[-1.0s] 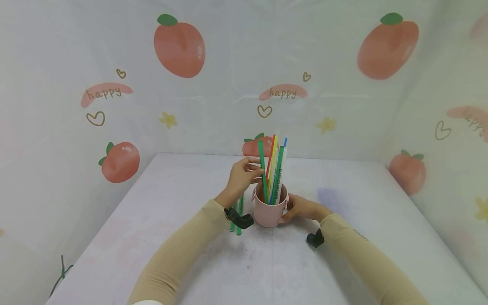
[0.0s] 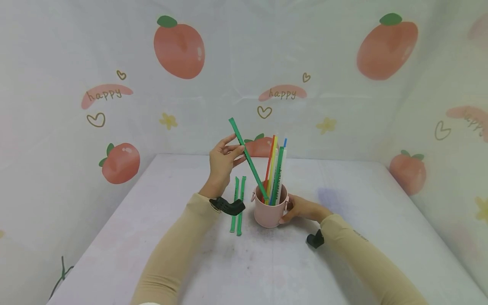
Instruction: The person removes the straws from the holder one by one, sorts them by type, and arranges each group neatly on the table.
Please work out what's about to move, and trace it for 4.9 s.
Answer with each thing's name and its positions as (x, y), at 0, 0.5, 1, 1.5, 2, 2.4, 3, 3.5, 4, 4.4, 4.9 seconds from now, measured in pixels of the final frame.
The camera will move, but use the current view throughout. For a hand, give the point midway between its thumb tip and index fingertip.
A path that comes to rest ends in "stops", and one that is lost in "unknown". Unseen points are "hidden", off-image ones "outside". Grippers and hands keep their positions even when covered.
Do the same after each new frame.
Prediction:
green wrapped straw: (249, 159) (238, 163) (233, 178) (230, 195) (228, 205) stops
left hand: (237, 140) (227, 142) (226, 159) (228, 177) (228, 188) (227, 190) stops

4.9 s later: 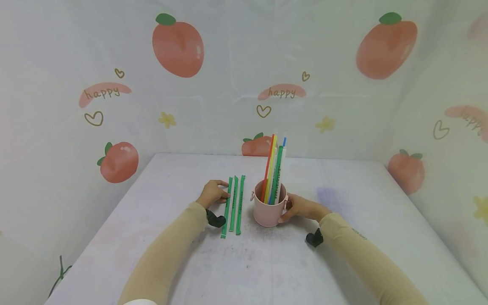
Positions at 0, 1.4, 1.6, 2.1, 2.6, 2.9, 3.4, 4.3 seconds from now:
left hand: (227, 191) (227, 191) (226, 191) (225, 190) (228, 179) (239, 170) (257, 166) (270, 174)

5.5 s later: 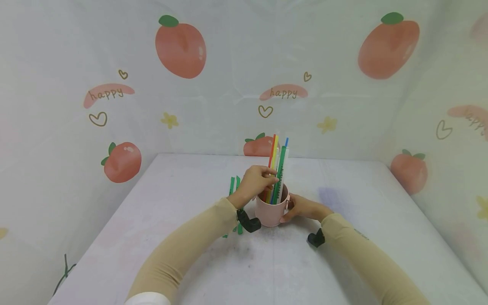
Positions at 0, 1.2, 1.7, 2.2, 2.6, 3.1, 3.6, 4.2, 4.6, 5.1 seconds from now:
green wrapped straw: (279, 175) (279, 175) (280, 175) (277, 175) (274, 174) (273, 173) (271, 171) (267, 167) (260, 163) (248, 158)
left hand: (276, 178) (277, 181) (277, 180) (274, 180) (272, 177) (272, 176) (271, 173) (265, 165) (257, 158) (241, 149)

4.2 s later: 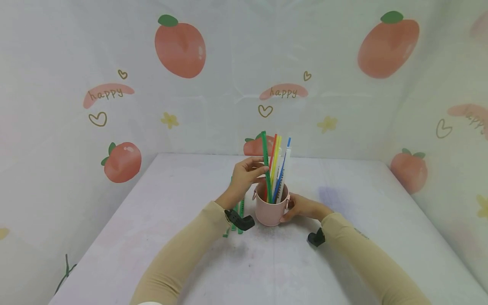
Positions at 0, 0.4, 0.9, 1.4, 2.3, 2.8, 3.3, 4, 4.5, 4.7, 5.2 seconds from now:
green wrapped straw: (267, 167) (260, 162) (248, 157) (242, 164) (233, 179) (231, 188) (227, 195) (224, 200) stops
left hand: (265, 165) (257, 158) (241, 149) (234, 152) (228, 169) (226, 177) (224, 183) (222, 187) stops

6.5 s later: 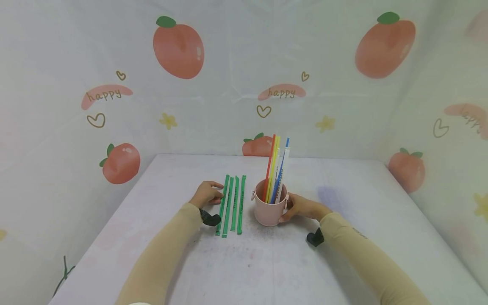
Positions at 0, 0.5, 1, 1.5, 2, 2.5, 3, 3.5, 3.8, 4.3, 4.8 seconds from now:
green wrapped straw: (223, 205) (226, 185) stops
left hand: (220, 193) (220, 193) (220, 191) (225, 175) (242, 166) (260, 169) (268, 173) (269, 173) (271, 173) stops

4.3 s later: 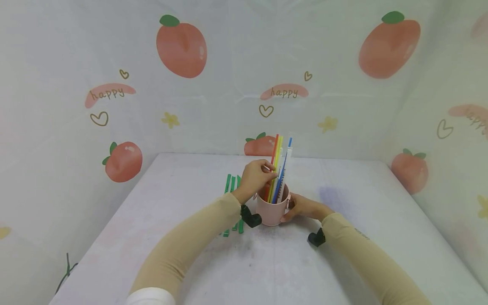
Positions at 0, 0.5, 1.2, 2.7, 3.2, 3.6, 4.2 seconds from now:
white wrapped straw: (278, 174) (278, 174) (276, 173) (269, 172) (264, 166) (259, 162) (250, 157)
left hand: (274, 174) (276, 176) (274, 175) (268, 169) (261, 162) (254, 155) (243, 149)

